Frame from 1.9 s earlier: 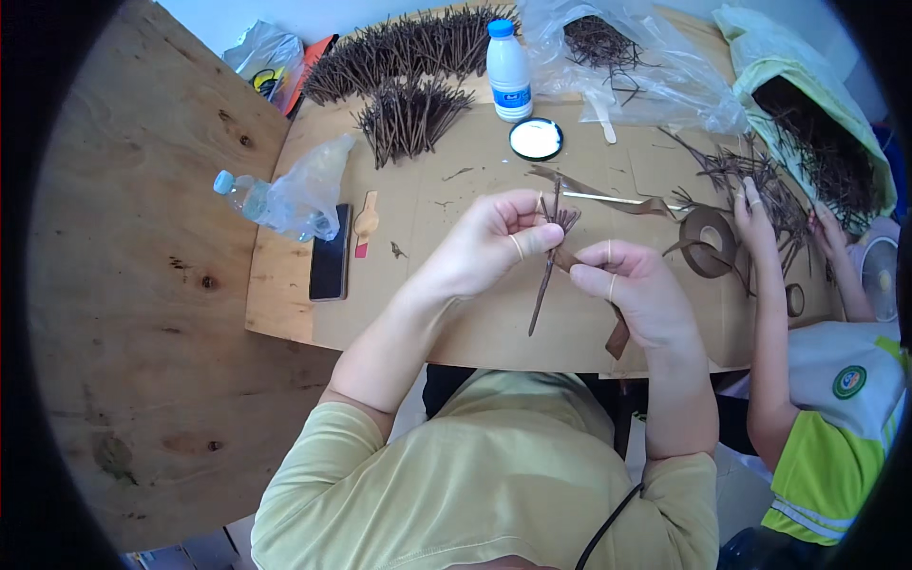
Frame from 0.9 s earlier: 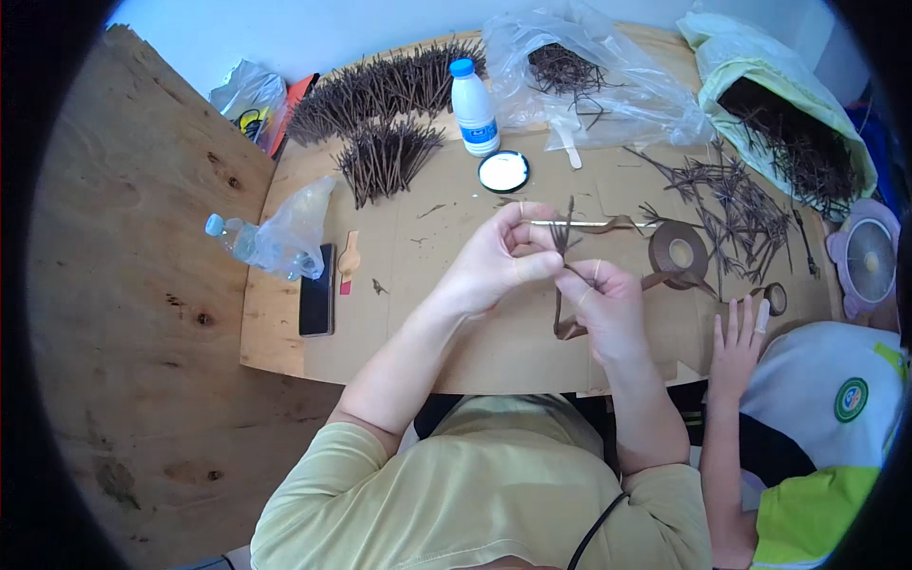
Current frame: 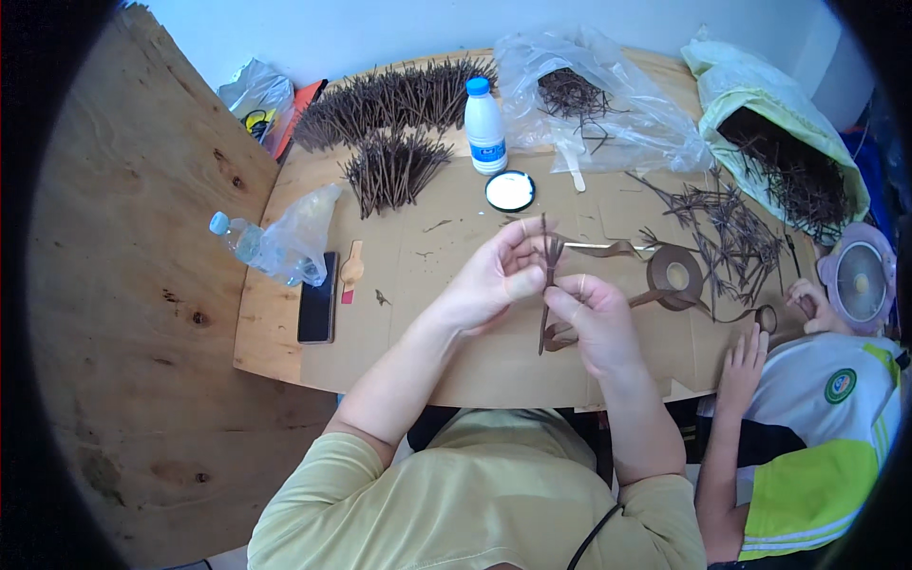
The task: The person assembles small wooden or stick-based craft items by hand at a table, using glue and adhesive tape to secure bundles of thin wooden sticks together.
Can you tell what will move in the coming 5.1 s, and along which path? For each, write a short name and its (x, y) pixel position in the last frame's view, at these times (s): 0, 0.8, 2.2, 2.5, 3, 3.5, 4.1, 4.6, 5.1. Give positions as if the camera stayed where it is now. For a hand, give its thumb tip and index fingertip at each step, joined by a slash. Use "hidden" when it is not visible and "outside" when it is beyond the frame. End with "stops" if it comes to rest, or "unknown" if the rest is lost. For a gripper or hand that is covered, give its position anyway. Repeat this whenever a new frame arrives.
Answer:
brown branched twig bundle: (547, 282) (505, 275) (490, 254) (499, 264) (507, 269) (505, 268) (515, 265) (508, 258) (504, 262)
brown tape strip with small roll: (648, 298) (622, 292) (613, 280) (616, 287) (611, 284) (604, 263) (602, 272) (610, 288) (614, 293)
left hand: (555, 264)/(562, 228) (498, 250)/(511, 219) (497, 241)/(477, 234) (504, 252)/(497, 242) (500, 247)/(511, 233) (504, 258)/(511, 253) (512, 264)/(515, 254) (501, 252)/(517, 241) (500, 259)/(515, 248)
right hand: (551, 291)/(543, 288) (515, 287)/(511, 289) (518, 276)/(525, 264) (517, 286)/(516, 284) (516, 286)/(510, 285) (519, 291)/(514, 286) (519, 292)/(515, 292) (515, 291)/(508, 293) (515, 300)/(508, 300)

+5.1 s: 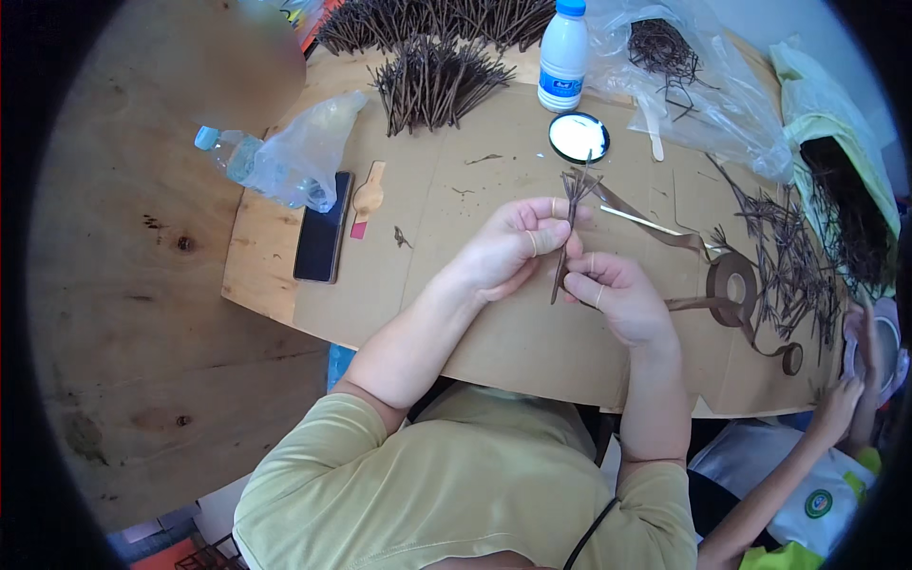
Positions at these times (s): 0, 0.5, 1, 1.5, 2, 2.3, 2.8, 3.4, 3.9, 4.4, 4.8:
brown branched twig bundle: (569, 232) (571, 218) (580, 215) (579, 214) (572, 212) (577, 212) (544, 237) (506, 275) (506, 254) (502, 258) (503, 273)
brown tape strip with small roll: (684, 304) (688, 308) (685, 308) (692, 316) (700, 326) (703, 326) (698, 327) (581, 267) (653, 268) (644, 264) (640, 285)
thin wooden glue stick: (656, 227) (656, 227) (656, 227) (656, 227) (656, 227) (656, 227) (656, 227) (656, 227) (656, 227) (653, 196) (617, 185)
left hand: (565, 228)/(583, 216) (574, 229)/(584, 223) (581, 230)/(589, 210) (579, 231)/(593, 218) (572, 232)/(585, 217) (573, 237)/(585, 224) (563, 216)/(585, 228) (547, 239)/(558, 235) (532, 218)/(543, 217) (530, 218)/(541, 217) (537, 239)/(552, 236)
right hand: (569, 279)/(559, 277) (575, 268)/(569, 269) (574, 266)/(567, 267) (580, 270)/(572, 269) (583, 271)/(575, 270) (583, 272)/(577, 270) (591, 271)/(598, 260) (593, 287)/(597, 278) (657, 181)/(663, 176) (642, 195)/(647, 191) (608, 180)/(601, 164)

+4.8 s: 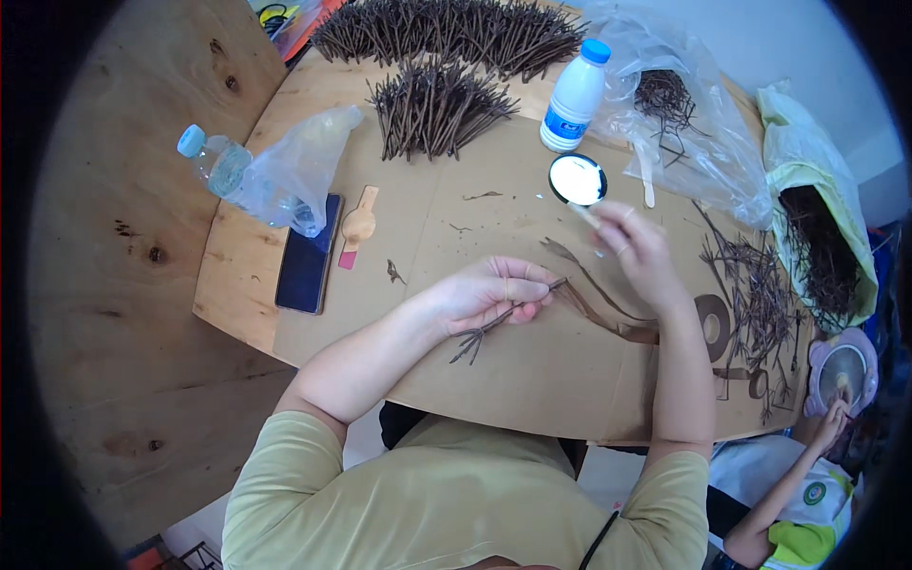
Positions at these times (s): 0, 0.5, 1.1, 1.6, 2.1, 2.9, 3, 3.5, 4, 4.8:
brown branched twig bundle: (502, 316) (500, 300) (502, 292) (494, 300) (496, 297) (511, 305) (514, 306) (565, 283) (512, 204) (553, 325)
brown tape strip with small roll: (634, 333) (625, 306) (622, 300) (628, 312) (628, 307) (594, 296) (595, 315) (688, 376) (630, 360) (671, 367)
thin wooden glue stick: (621, 239) (651, 228) (651, 229) (618, 255) (631, 248) (635, 211) stops
left hand: (538, 285)/(552, 282) (530, 261)/(542, 259) (528, 252)/(540, 252) (533, 255)/(546, 263) (531, 255)/(541, 262) (543, 268)/(554, 262) (550, 271)/(560, 263) (560, 288)/(577, 266) (532, 214)/(537, 206) (578, 280)/(580, 261)
right hand: (608, 229)/(602, 213) (620, 207)/(615, 201) (624, 210)/(619, 200) (599, 259)/(592, 253) (611, 244)/(608, 239) (575, 272)/(571, 269) (574, 275)/(570, 270) (583, 287)/(577, 283) (602, 285)/(601, 271) (543, 357)/(552, 334)

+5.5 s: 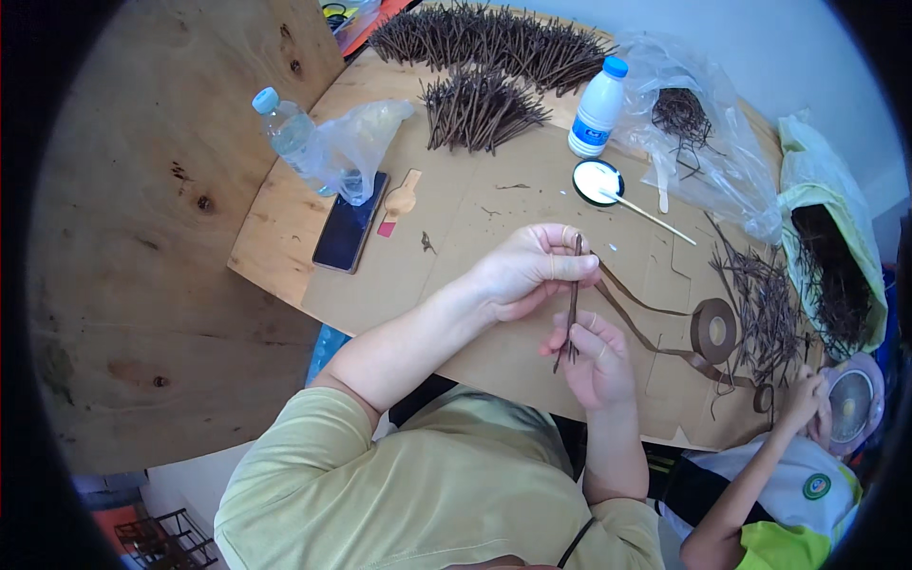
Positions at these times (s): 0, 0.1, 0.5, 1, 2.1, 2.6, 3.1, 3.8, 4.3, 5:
brown branched twig bundle: (573, 302) (571, 301) (568, 306) (568, 293) (498, 114) hidden hidden hidden hidden hidden
brown tape strip with small roll: (673, 352) (673, 352) (673, 352) (673, 352) (673, 352) (673, 352) (673, 352) (683, 390) (644, 358) (644, 358)
brown branched twig: hidden hidden hidden hidden hidden hidden hidden hidden (721, 202) (719, 159)
left hand: (591, 260)/(587, 255) (586, 260)/(579, 256) (582, 263)/(584, 252) (577, 256)/(578, 240) (470, 180)/(471, 179) (477, 182)/(477, 181) (515, 212)/(517, 208) (633, 394)/(648, 376) (605, 258)/(616, 268) (599, 247)/(607, 265)
right hand: (580, 330)/(562, 317) (582, 329)/(561, 317) (584, 327)/(558, 317) (577, 327)/(568, 306) (514, 100)/(511, 97) (563, 111)/(536, 75) (743, 388)/(755, 385) (735, 386)/(740, 386) (710, 197)/(711, 200) (727, 164)/(726, 168)

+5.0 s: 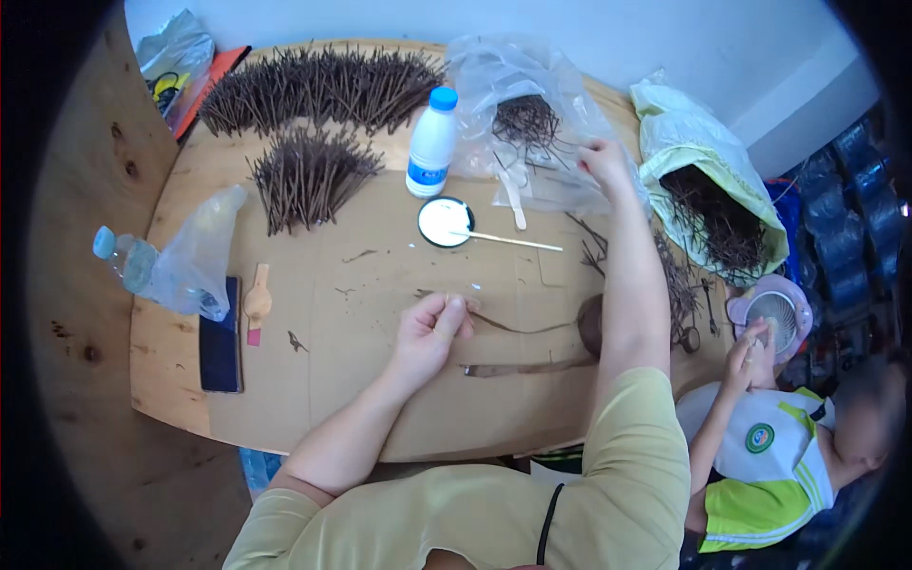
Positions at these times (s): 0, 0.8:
brown branched twig: (573, 151) (472, 284)
left hand: (461, 300)/(475, 312) (476, 304)/(485, 294)
right hand: (582, 155)/(582, 158) (484, 261)/(482, 258)

